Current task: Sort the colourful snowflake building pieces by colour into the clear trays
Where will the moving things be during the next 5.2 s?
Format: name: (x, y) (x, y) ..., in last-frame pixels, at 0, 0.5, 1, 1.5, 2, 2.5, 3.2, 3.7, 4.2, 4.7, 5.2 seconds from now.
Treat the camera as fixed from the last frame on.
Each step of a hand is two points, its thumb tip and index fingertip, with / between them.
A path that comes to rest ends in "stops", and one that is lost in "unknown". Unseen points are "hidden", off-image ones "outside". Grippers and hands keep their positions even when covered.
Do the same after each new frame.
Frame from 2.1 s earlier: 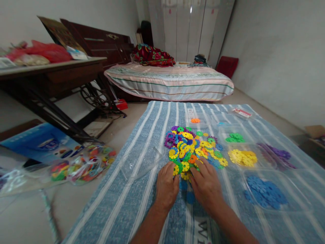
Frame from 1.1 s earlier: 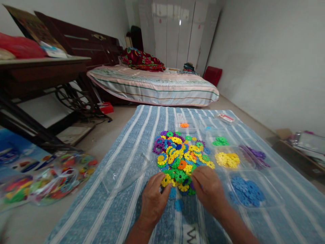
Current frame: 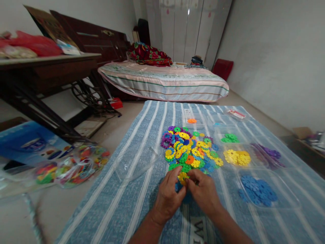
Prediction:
yellow snowflake piece: (183, 178) (246, 154) hidden hidden hidden hidden hidden hidden hidden hidden hidden
green snowflake piece: hidden hidden (177, 168) (177, 166) (177, 166) (176, 168) (232, 136) hidden hidden hidden hidden
left hand: (182, 183)/(182, 168) (173, 176)/(174, 167) (172, 175)/(175, 168) (170, 176)/(177, 171) (170, 173)/(174, 170) (169, 172)/(173, 169) (171, 173)/(174, 170) (172, 175)/(177, 169) (174, 174)/(177, 171) (175, 175)/(179, 174) (174, 177)/(178, 175)
right hand: (189, 179)/(186, 180) (241, 151)/(239, 152) (184, 173)/(181, 173) (179, 173)/(174, 171) (179, 172)/(175, 170) (178, 172)/(177, 175) (225, 135)/(222, 138) (179, 172)/(174, 172) (202, 151)/(201, 155) (193, 142)/(192, 144) (166, 141)/(166, 137)

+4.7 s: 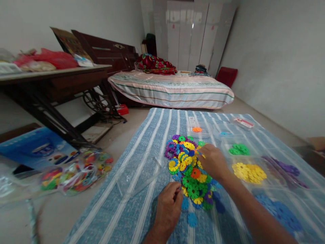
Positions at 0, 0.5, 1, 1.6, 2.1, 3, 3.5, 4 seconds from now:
purple snowflake piece: hidden (168, 152) (173, 153) (201, 159) hidden hidden hidden hidden
purple snowflake piece: hidden hidden hidden hidden hidden (179, 156) (192, 160) (293, 158)
right hand: (199, 153)/(199, 155) (171, 151)/(171, 146) (175, 155)/(176, 149) (203, 159)/(202, 161) unknown

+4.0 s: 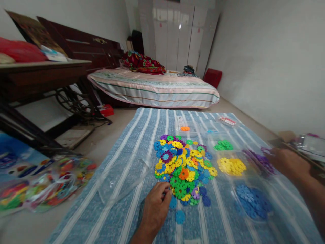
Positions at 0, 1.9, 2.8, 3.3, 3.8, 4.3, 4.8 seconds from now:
yellow snowflake piece: hidden hidden (158, 171) (174, 168) (203, 168) hidden hidden
right hand: (264, 153)/(266, 159) (257, 145)/(253, 148) (158, 174)/(161, 169) (176, 171)/(175, 175) (202, 169)/(201, 169) (164, 174)/(164, 172) (175, 177)/(173, 178)

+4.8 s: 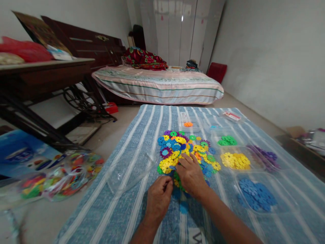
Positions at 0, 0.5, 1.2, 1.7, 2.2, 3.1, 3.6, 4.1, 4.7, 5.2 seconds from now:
yellow snowflake piece: (179, 163) (223, 166) hidden hidden hidden hidden hidden hidden hidden hidden
orange snowflake piece: (188, 168) (188, 168) (188, 168) (188, 168) (188, 168) (188, 168) (188, 168) (187, 169) (194, 120) (194, 127)
left hand: (171, 182)/(173, 184) (170, 182)/(172, 182) (168, 182)/(172, 177) (165, 181)/(165, 173) (165, 182)/(164, 170) (165, 182)/(165, 172) (167, 182)/(169, 173) (167, 181)/(168, 172) (166, 182)/(167, 174) (165, 183)/(167, 175)
right hand: (178, 170)/(176, 171) (222, 173)/(220, 173) (175, 176)/(174, 173) (208, 166)/(207, 166) (185, 174)/(184, 172) (209, 161)/(207, 162) (199, 171)/(198, 168) (190, 173)/(189, 172) (194, 122)/(196, 125) (166, 168)/(164, 165)

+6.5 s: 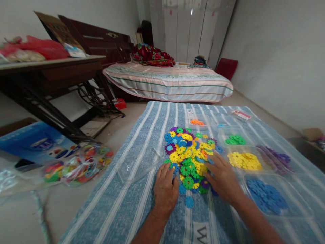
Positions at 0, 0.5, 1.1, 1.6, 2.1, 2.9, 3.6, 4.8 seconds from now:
yellow snowflake piece: hidden (201, 166) (238, 154) hidden hidden hidden hidden hidden
yellow snowflake piece: hidden hidden hidden (201, 167) (200, 168) (226, 155) hidden hidden
right hand: (207, 170)/(205, 166) (203, 173)/(199, 173) (241, 152)/(240, 155) (253, 151)/(252, 154) (204, 175)/(201, 169) (231, 158)/(229, 159) (194, 174)/(195, 173) (185, 174)/(185, 171)

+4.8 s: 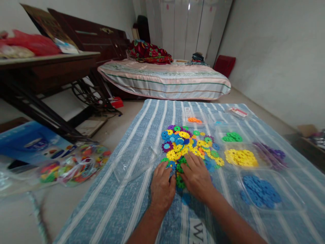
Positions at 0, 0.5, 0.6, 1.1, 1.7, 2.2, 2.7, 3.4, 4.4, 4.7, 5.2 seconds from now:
green snowflake piece: hidden (184, 165) (185, 166) (217, 148) hidden hidden hidden hidden hidden hidden hidden
green snowflake piece: hidden hidden hidden (185, 168) (185, 168) (230, 137) hidden hidden hidden hidden hidden
green snowflake piece: hidden hidden hidden (181, 181) (181, 181) (181, 181) (181, 181) (181, 181) (181, 181) (180, 179) (192, 170)
right hand: (182, 172)/(182, 169) (185, 174)/(181, 174) (187, 173)/(183, 173) (211, 145)/(211, 142) (189, 175)/(185, 174) (223, 137)/(224, 136) (202, 167)/(201, 166) (201, 166)/(201, 166) (190, 177)/(189, 175) (182, 184)/(180, 176) (195, 174)/(192, 175)

